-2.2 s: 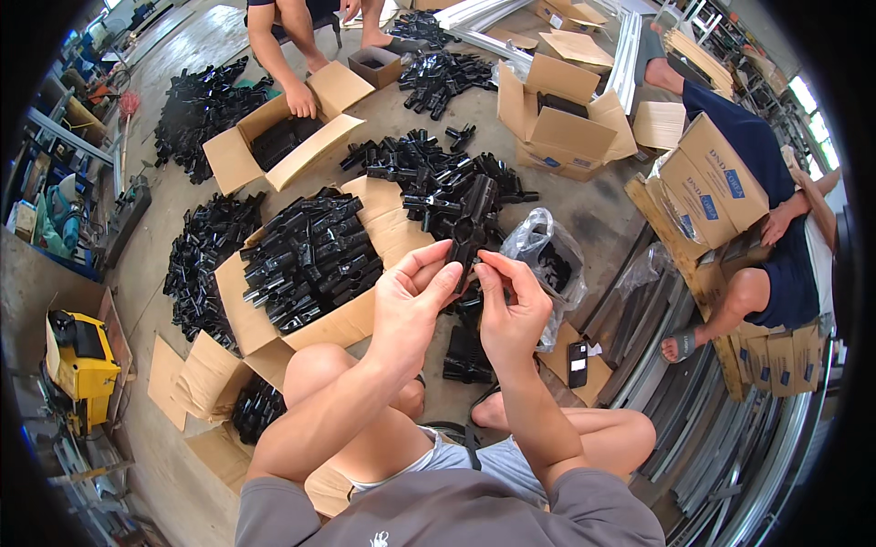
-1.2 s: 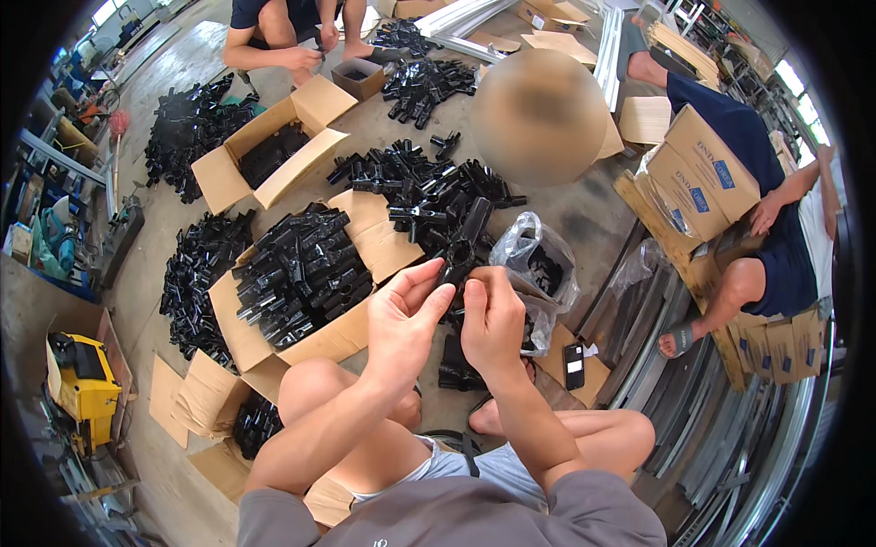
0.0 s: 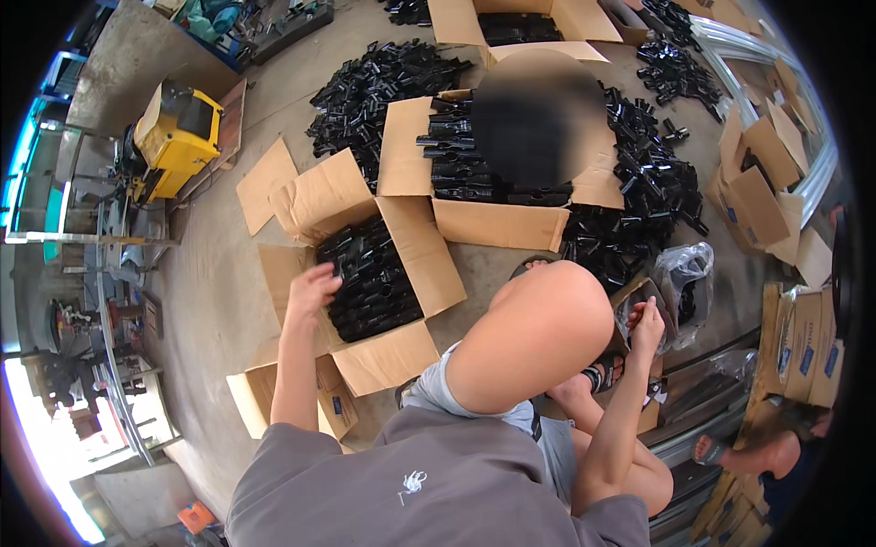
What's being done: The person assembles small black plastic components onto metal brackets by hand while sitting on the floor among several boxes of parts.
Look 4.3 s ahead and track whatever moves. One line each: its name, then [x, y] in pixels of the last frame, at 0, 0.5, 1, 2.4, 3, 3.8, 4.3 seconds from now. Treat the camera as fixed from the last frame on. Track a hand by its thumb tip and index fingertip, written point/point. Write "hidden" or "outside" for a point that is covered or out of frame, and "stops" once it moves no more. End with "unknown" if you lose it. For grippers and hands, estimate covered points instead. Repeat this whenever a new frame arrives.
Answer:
left hand: [341, 280]/[335, 263] [364, 273]/[357, 258] [354, 272]/[348, 265] [681, 310]/[685, 285] [697, 310]/[694, 291] [695, 329]/[696, 302] [695, 329]/[696, 303]
right hand: [655, 296]/[638, 308] [643, 320]/[628, 328] [585, 342]/[592, 339] [703, 294]/[700, 294] [729, 311]/[721, 292] [743, 307]/[731, 279] [742, 309]/[730, 280]

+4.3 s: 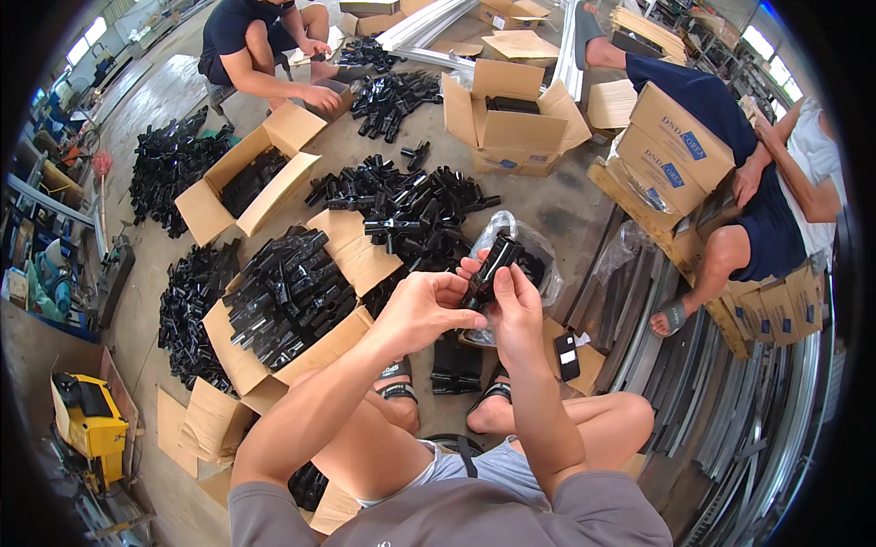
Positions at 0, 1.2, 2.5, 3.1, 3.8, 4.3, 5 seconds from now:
black metal pipe joint bracket: [490, 271] [445, 275] [432, 278] [440, 276] [451, 283] [452, 278] [469, 276]
left hand: [482, 320]/[474, 297] [418, 301]/[418, 281] [401, 297]/[406, 284] [403, 302]/[417, 265] [431, 315]/[462, 256] [436, 312]/[449, 258] [441, 306]/[457, 247]
right hand: [506, 265]/[482, 253] [536, 266]/[538, 266] [445, 280]/[446, 274] [459, 276]/[465, 254] [477, 271]/[472, 258] [474, 262]/[473, 259] [509, 261]/[501, 246]

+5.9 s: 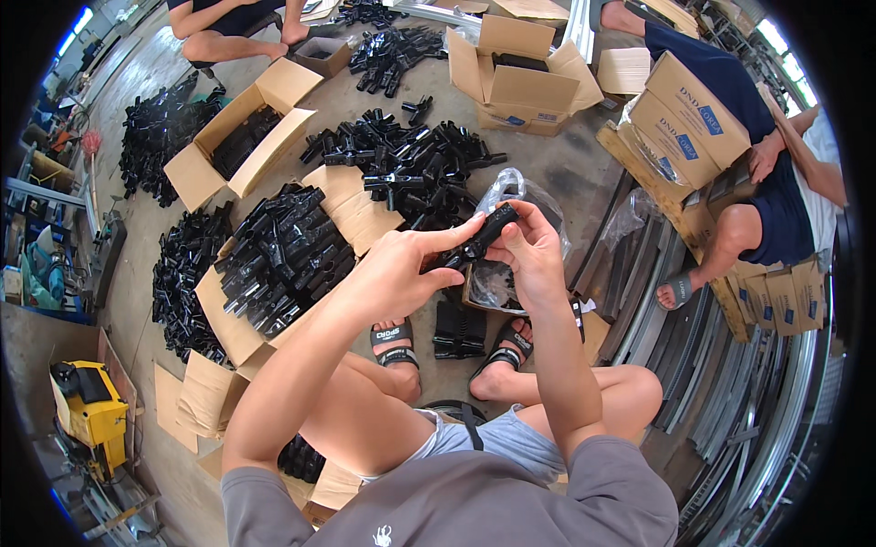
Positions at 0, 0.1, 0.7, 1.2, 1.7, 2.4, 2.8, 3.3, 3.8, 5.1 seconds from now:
black metal pipe joint bracket: [476, 239] [477, 238] [485, 233] [489, 235] [450, 191] [455, 180] [477, 200] [481, 209] [490, 217] [438, 198]
left hand: [451, 284]/[479, 216] [451, 284]/[476, 216] [464, 285]/[485, 208] [487, 292]/[489, 209] [454, 229]/[436, 176] [460, 222]/[435, 165] [485, 253]/[457, 177] [487, 264]/[464, 180] [491, 280]/[476, 191] [411, 245]/[423, 167]
right hand: [507, 223]/[503, 206] [507, 222]/[503, 205] [510, 212]/[506, 198] [516, 205]/[506, 201] [512, 276]/[513, 276] [503, 238]/[507, 233] [496, 200]/[502, 186] [507, 193]/[499, 202] [513, 206]/[505, 218] [527, 208]/[532, 209]

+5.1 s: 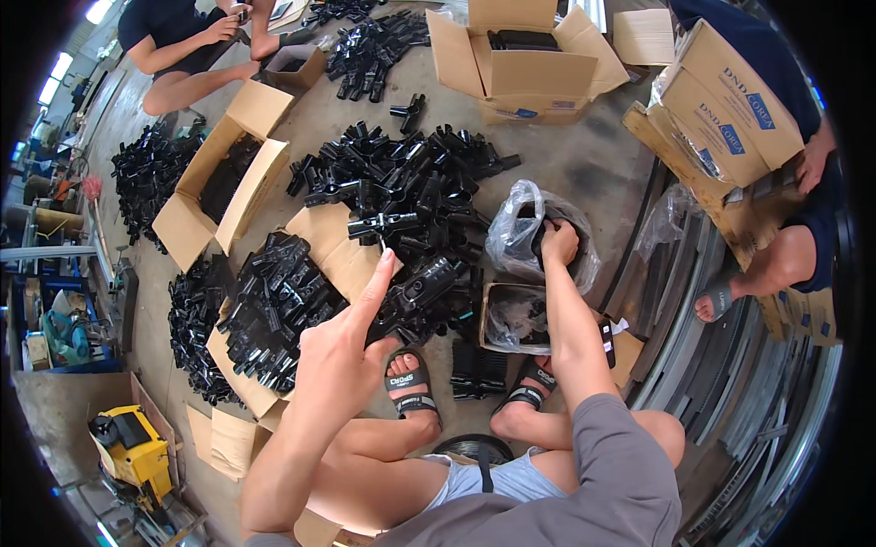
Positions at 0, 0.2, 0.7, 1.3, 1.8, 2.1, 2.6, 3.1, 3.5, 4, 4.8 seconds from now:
black metal pipe joint bracket: [419, 290] [414, 290] [409, 319] [388, 355] [442, 348] [464, 362] [489, 369] [487, 369] [489, 358] [408, 308] [417, 293]
left hand: [394, 347]/[391, 256] [390, 343]/[381, 246] [389, 359]/[366, 265] [392, 376]/[360, 291] [420, 394]/[384, 349] [442, 419]/[423, 379] [441, 423]/[449, 378] [449, 412]/[452, 371] [459, 413]/[459, 363] [401, 365]/[411, 325] [399, 351]/[408, 313]
right hand: [549, 220]/[555, 220] [564, 228]/[565, 230] [461, 318]/[466, 302] [400, 365]/[396, 360] [475, 352]/[463, 312] [494, 364]/[477, 331] [507, 384]/[494, 343] [503, 379]/[489, 348] [509, 363]/[490, 341] [528, 294]/[535, 294] [518, 319]/[519, 313]

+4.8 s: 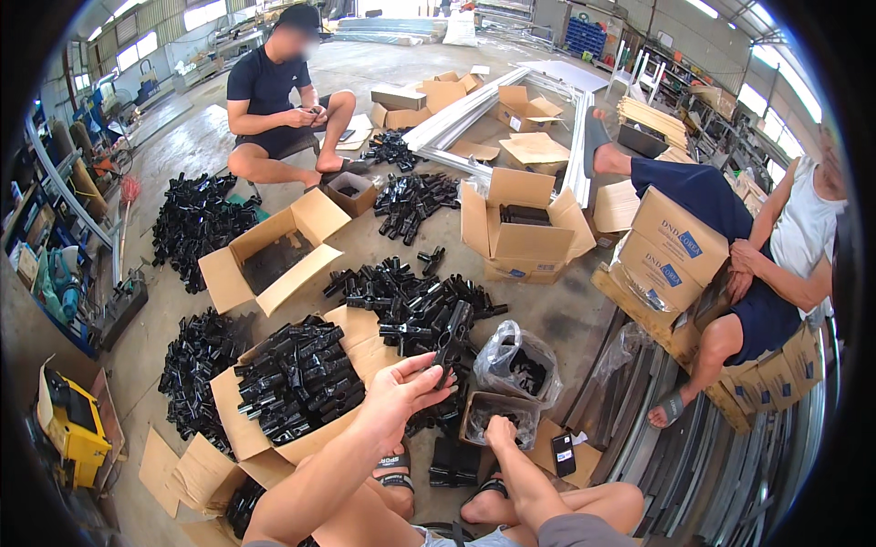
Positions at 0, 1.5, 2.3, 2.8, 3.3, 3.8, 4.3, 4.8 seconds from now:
black metal pipe joint bracket: [452, 342] [444, 342] [468, 342] [466, 343] [482, 348] stops
left hand: [438, 369]/[440, 358] [429, 365]/[434, 355] [456, 377]/[454, 354] [456, 379]/[455, 356] stops
right hand: [491, 430]/[493, 427] [494, 433]/[498, 428] [478, 374]/[485, 369] [472, 374]/[480, 364] [479, 379]/[486, 375] [477, 377]/[485, 371] [475, 372]/[484, 372] [478, 369]/[482, 384]

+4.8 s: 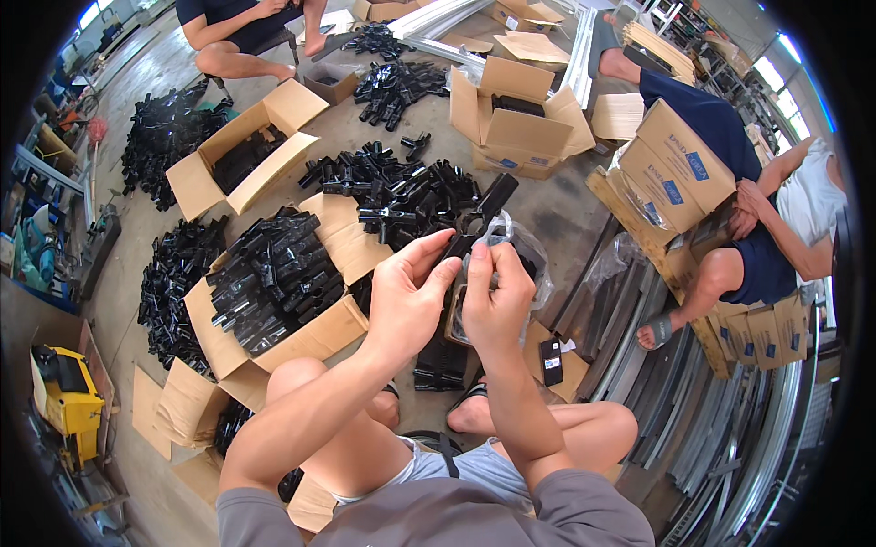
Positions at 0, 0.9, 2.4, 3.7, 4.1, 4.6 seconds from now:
black metal pipe joint bracket: [478, 222] [477, 226] [446, 202] hidden hidden hidden
left hand: [457, 263]/[454, 234] [455, 263]/[451, 234] [405, 246]/[419, 221] [277, 463]/[271, 454] [260, 453]/[273, 455] [251, 426]/[236, 421]
right hand: [478, 248]/[481, 269] [475, 259]/[482, 254] [446, 263]/[460, 242] [463, 336]/[465, 335] [462, 360]/[465, 356] [447, 379]/[446, 374]

